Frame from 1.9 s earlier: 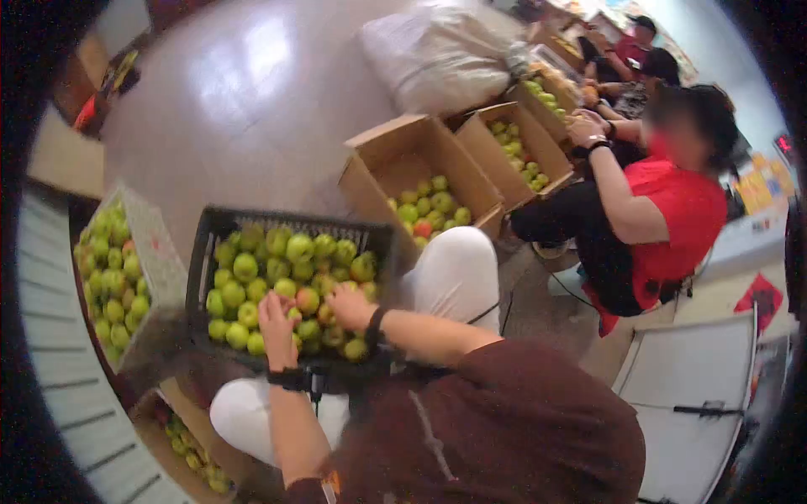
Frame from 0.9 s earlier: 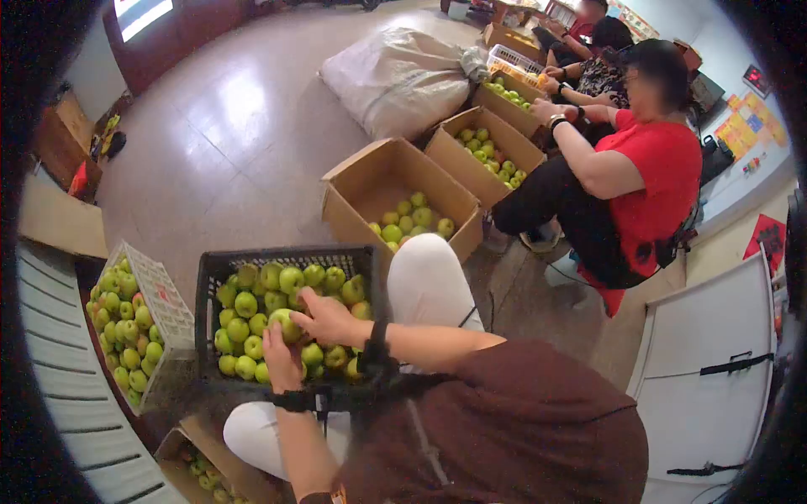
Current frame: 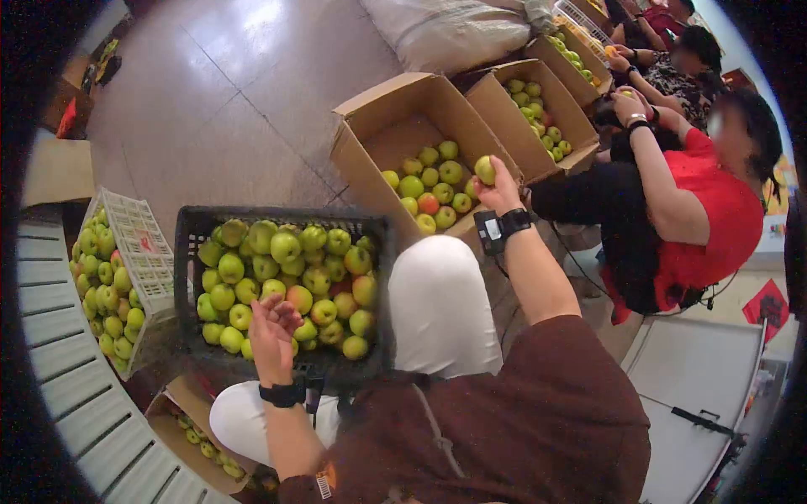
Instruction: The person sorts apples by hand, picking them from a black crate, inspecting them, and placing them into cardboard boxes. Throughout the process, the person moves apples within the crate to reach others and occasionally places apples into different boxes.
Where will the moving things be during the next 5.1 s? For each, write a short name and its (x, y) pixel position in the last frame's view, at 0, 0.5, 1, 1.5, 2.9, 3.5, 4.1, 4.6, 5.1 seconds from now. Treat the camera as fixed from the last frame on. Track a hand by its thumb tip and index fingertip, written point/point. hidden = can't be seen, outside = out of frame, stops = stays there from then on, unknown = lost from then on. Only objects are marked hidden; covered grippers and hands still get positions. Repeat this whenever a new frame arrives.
yellow-green apple: (487, 170) (473, 164) (468, 163) stops
large green apple: (286, 246) (286, 246) (286, 246) (286, 246) (276, 250) (252, 339) (419, 211) (484, 175) (459, 177)
left hand: (252, 302)/(278, 297) (261, 282)/(282, 279) (267, 276)/(287, 274) (268, 274)/(286, 273) (229, 348)/(233, 340) (232, 354)/(240, 335) (256, 324)/(272, 318) (262, 298)/(276, 295) (268, 284)/(282, 284)
right hand: (492, 157)/(485, 162) (469, 153)/(475, 165) (471, 153)/(466, 165) (471, 160)/(464, 169) (282, 269)/(271, 239) (260, 317)/(264, 314) (431, 225)/(431, 191) (481, 171)/(485, 174) (453, 178)/(472, 174)

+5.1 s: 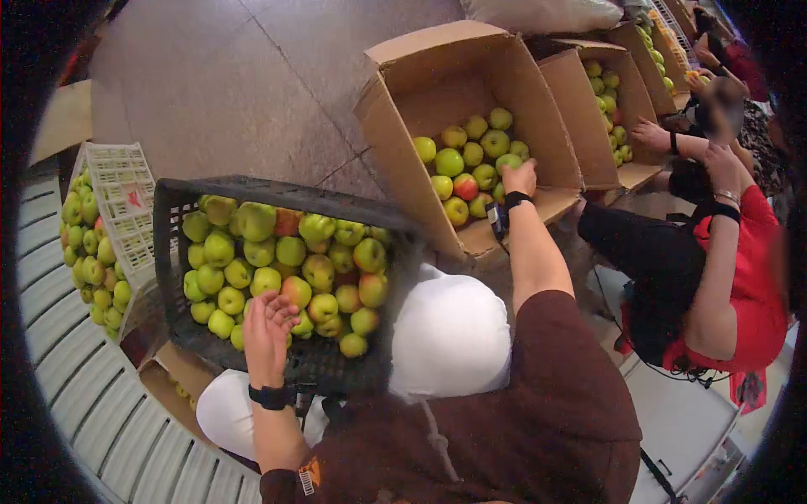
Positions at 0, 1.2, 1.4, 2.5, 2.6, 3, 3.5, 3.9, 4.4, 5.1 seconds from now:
large green apple: (509, 165) (481, 215) (481, 215) hidden hidden hidden hidden hidden hidden hidden
red-blushed green apple: hidden hidden hidden (285, 359) (283, 360) (274, 368) (559, 281) (476, 208) hidden hidden
left hand: (256, 299)/(274, 293) (223, 322)/(230, 314) (217, 336)/(223, 326) (279, 375)/(274, 347) (279, 375)/(274, 347) (255, 374)/(255, 351) (265, 340)/(272, 330) (274, 320)/(282, 313) (249, 326)/(253, 318) (206, 380)/(205, 371)
right hand: (502, 165)/(525, 165) (586, 209)/(565, 188) (493, 435)/(464, 407) (287, 334)/(284, 347) (286, 336)/(284, 349) (279, 373)/(273, 353) (606, 295)/(553, 258) (468, 202)/(469, 191) (508, 187)/(500, 188) (299, 362)/(300, 349)

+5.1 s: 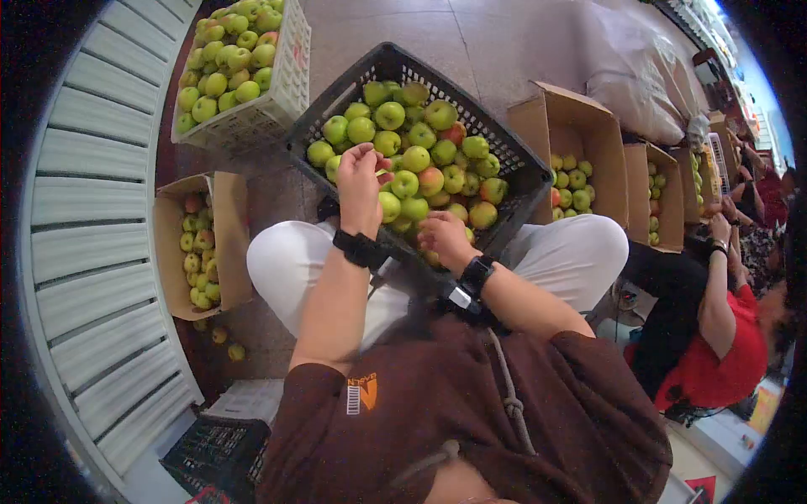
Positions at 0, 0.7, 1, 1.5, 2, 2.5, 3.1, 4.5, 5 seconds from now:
green apple: hidden (424, 164) (438, 187) (498, 179) (644, 152) (548, 204) hidden hidden hidden
left hand: (371, 153)/(372, 148) (379, 180)/(378, 166) (430, 159)/(449, 171) (458, 168)/(484, 178) (431, 185)/(427, 187) (415, 210)/(399, 193) (413, 220)/(399, 206) (448, 222)/(448, 205) (433, 197)/(453, 200)
right hand: (422, 221)/(426, 213) (400, 199)/(410, 182) (442, 204)/(449, 172) (482, 204)/(514, 171) (655, 154)/(641, 150) (546, 204)/(551, 198) (568, 200)/(569, 195) (438, 233)/(461, 192) (433, 228)/(460, 182)

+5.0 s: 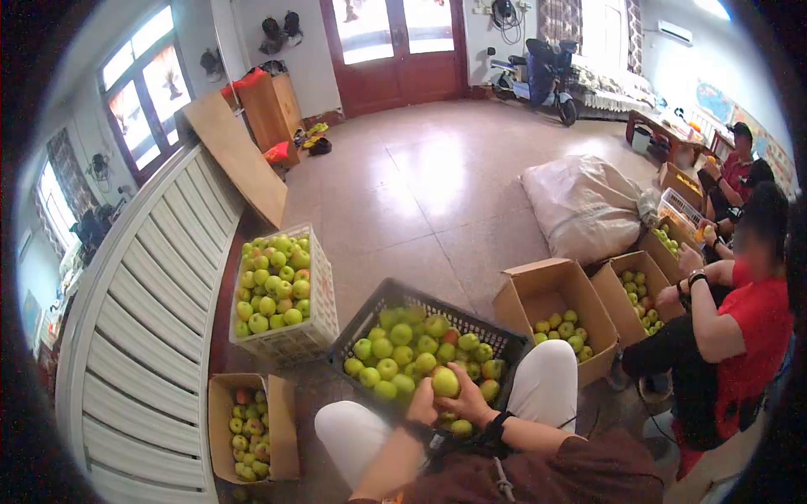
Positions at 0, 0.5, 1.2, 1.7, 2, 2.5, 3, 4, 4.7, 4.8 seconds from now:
yellow-green apple: (445, 383) (454, 372) (606, 282) (563, 345) (558, 351) hidden hidden hidden hidden hidden
yellow-green apple: hidden hidden hidden hidden hidden hidden hidden (454, 364) (440, 364) (433, 368)
left hand: (434, 378)/(448, 377) (445, 367)/(457, 367) (468, 368)/(476, 372) (463, 374)/(468, 376) (462, 375)/(466, 378) (457, 382)/(455, 382) (449, 367)/(454, 373) (427, 377)/(427, 379) (429, 365)/(442, 370) (429, 360)/(451, 364)
right hand: (439, 399)/(451, 365) (448, 388)/(462, 356) (608, 284)/(594, 281) (557, 340)/(569, 345) (555, 345)/(565, 352) (570, 319)/(568, 319) (473, 351)/(472, 346) (455, 377)/(454, 362) (440, 373)/(447, 363) (443, 377)/(443, 358)

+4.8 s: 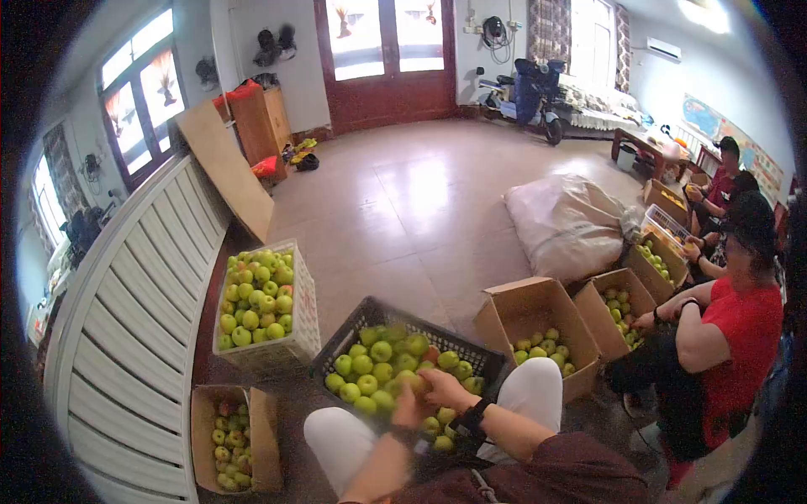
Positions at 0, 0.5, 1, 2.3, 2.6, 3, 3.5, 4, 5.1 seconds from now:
yellow-green apple: (411, 384) (437, 378) (571, 304) hidden hidden hidden hidden hidden hidden
large blushed yellow-green apple: hidden hidden hidden hidden (434, 391) (426, 388) (433, 392) (434, 375) (535, 368)
left hand: (407, 376)/(429, 380) (431, 377)/(436, 373) (431, 401)/(432, 399) (431, 397)/(429, 397) (429, 382)/(437, 384) (415, 379)/(433, 382) (432, 389)/(436, 384) (421, 370)/(441, 373) (432, 392)/(417, 381)
right hand: (422, 393)/(421, 374) (435, 377)/(440, 370) (572, 304)/(572, 301) (575, 317)/(571, 312) (460, 371)/(465, 360) (426, 401)/(430, 371) (433, 382)/(442, 376) (432, 387)/(436, 357) (532, 366)/(546, 364)

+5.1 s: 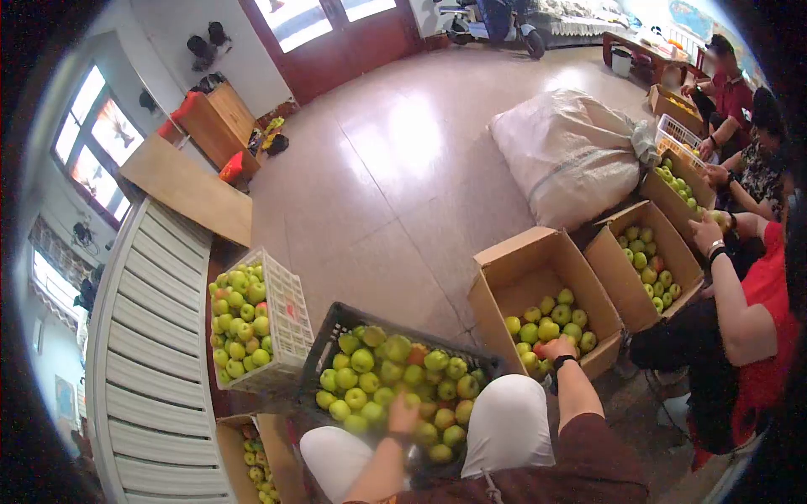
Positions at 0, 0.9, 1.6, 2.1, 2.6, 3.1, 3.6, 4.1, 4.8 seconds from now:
light green apple: hidden (410, 409) (395, 430) (410, 424) (399, 418) (523, 351) (580, 342) (581, 338) hidden
left hand: (419, 404)/(403, 391) (414, 406)/(413, 399) (383, 416)/(403, 420) (396, 417)/(411, 417) (390, 408)/(406, 408) (392, 398)/(407, 404) (408, 392)/(417, 395) (407, 392)/(416, 395) (398, 405)/(405, 408)
right hand: (541, 348)/(559, 341) (557, 317)/(553, 312) (397, 442)/(395, 415) (405, 427)/(421, 422) (413, 416)/(417, 406) (525, 360)/(529, 336) (577, 344)/(590, 333) (575, 353)/(579, 340) (462, 396)/(454, 381)

